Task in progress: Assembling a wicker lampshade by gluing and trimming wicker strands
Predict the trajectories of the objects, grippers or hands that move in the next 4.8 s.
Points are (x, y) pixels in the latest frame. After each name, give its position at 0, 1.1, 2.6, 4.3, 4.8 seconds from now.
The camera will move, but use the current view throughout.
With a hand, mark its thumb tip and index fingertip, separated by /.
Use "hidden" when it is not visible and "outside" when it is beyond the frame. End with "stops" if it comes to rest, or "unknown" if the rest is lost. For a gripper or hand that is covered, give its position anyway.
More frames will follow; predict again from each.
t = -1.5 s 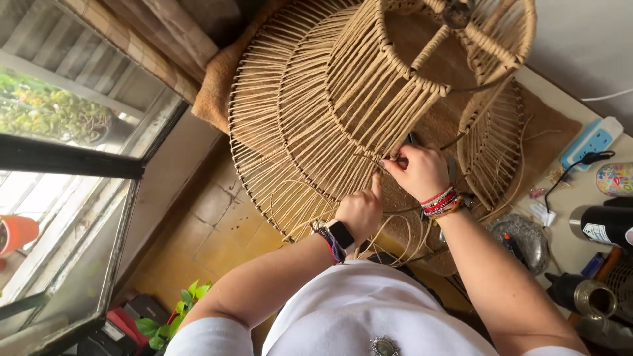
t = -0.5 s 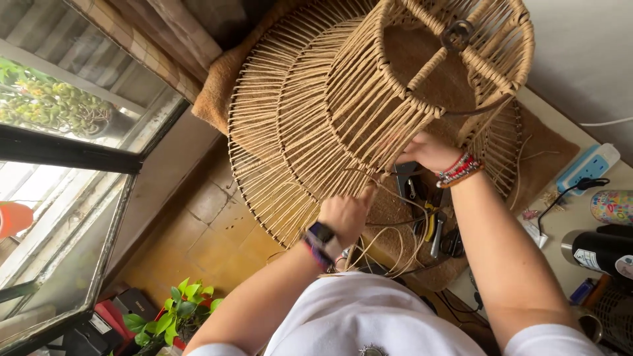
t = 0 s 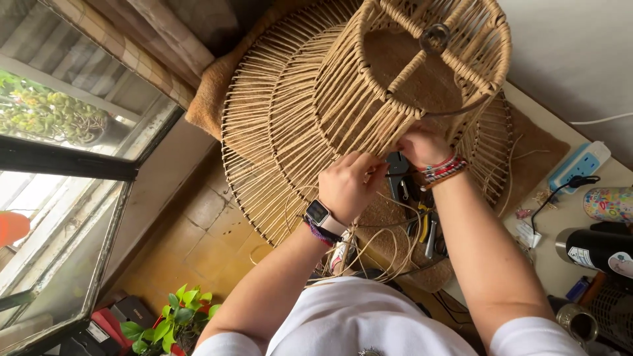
long loose wicker strand: (392, 235) (364, 225) (432, 268) (347, 260) (335, 284)
left hand: (384, 168)/(374, 168) (356, 215)/(355, 227) (354, 264)/(339, 266) (361, 233)/(361, 235) (354, 227)/(378, 221)
right hand: (385, 132)/(378, 130) (396, 173)/(380, 179) (360, 288)/(376, 270) (347, 274)/(347, 276) (363, 269)/(359, 280)

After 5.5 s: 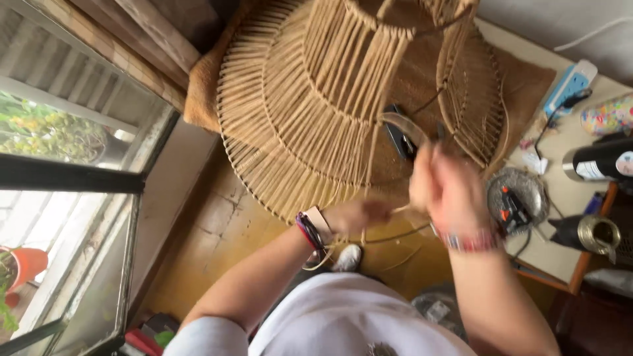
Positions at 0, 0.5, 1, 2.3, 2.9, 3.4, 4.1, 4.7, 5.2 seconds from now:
long loose wicker strand: (404, 208) (365, 216) (374, 186) (383, 193) (381, 181) (370, 193) (453, 174) (412, 182) (385, 221)
left hand: (400, 213)/(403, 240) (371, 168)/(389, 152) (371, 127)/(378, 135) (379, 145)/(394, 147) (367, 166)/(374, 148) (357, 198)/(347, 192) (368, 100)/(401, 118) (413, 184)/(415, 204) (382, 160)/(392, 165)
right hand: (429, 155)/(417, 179) (393, 200)/(375, 206) (394, 178)/(378, 184) (395, 192)/(388, 206) (402, 142)/(386, 141) (379, 206)/(382, 200) (428, 230)/(404, 197) (414, 127)/(385, 146) (401, 229)/(394, 240)

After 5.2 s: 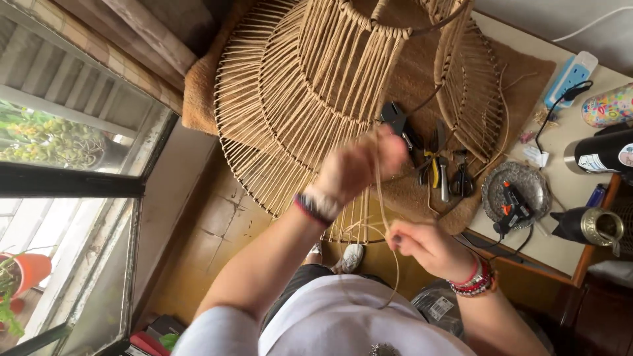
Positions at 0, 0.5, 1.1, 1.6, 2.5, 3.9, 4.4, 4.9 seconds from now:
long loose wicker strand: (385, 222) (367, 206) (363, 204) (354, 221) (432, 248) (399, 219) (380, 205) (382, 198)
left hand: (380, 161)/(390, 165) (363, 144)/(374, 155) (367, 143)/(375, 151) (375, 177)/(381, 183) (415, 210)/(424, 213) (377, 150)/(392, 144) (365, 143)/(388, 144) (368, 140)/(390, 135)
right hand: (400, 230)/(394, 242) (371, 137)/(373, 130) (370, 127)/(372, 126) (408, 206)/(413, 204) (458, 259)/(452, 257) (392, 181)/(376, 191) (395, 211)/(380, 230) (393, 192)/(384, 198)

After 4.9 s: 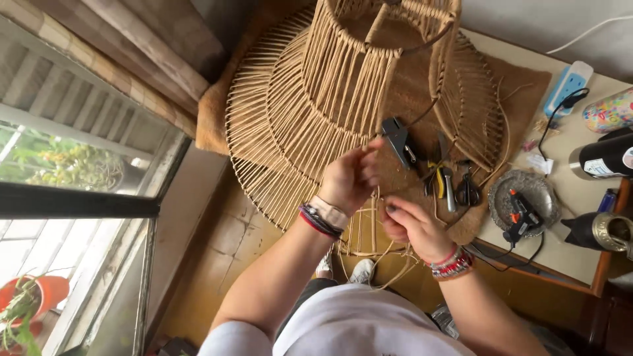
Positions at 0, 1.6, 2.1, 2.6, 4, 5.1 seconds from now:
long loose wicker strand: (381, 203) (404, 218) (395, 183) (404, 180) (436, 145) (375, 165)
left hand: (365, 148)/(385, 143) (401, 161)/(413, 184) (375, 136)/(394, 138) (366, 139)/(388, 138) (358, 157)/(366, 158) (358, 145)/(358, 144)
right hand: (391, 196)/(382, 202) (407, 160)/(404, 165) (411, 172)/(395, 202) (407, 188)/(386, 205) (423, 221)/(424, 217) (359, 110)/(374, 112)

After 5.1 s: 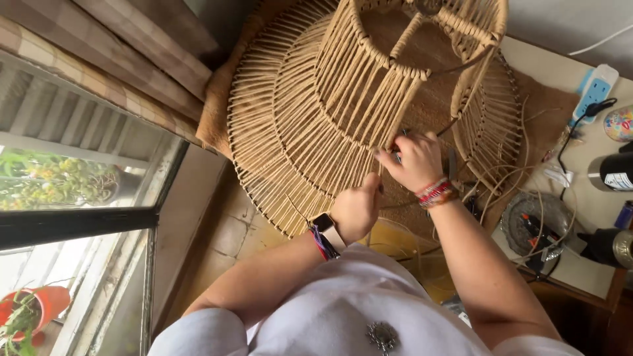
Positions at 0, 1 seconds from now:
long loose wicker strand: (396, 213) (421, 226)
left hand: (377, 193)/(378, 190) (389, 196)/(393, 194)
right hand: (379, 153)/(393, 152) (385, 154)/(404, 160)

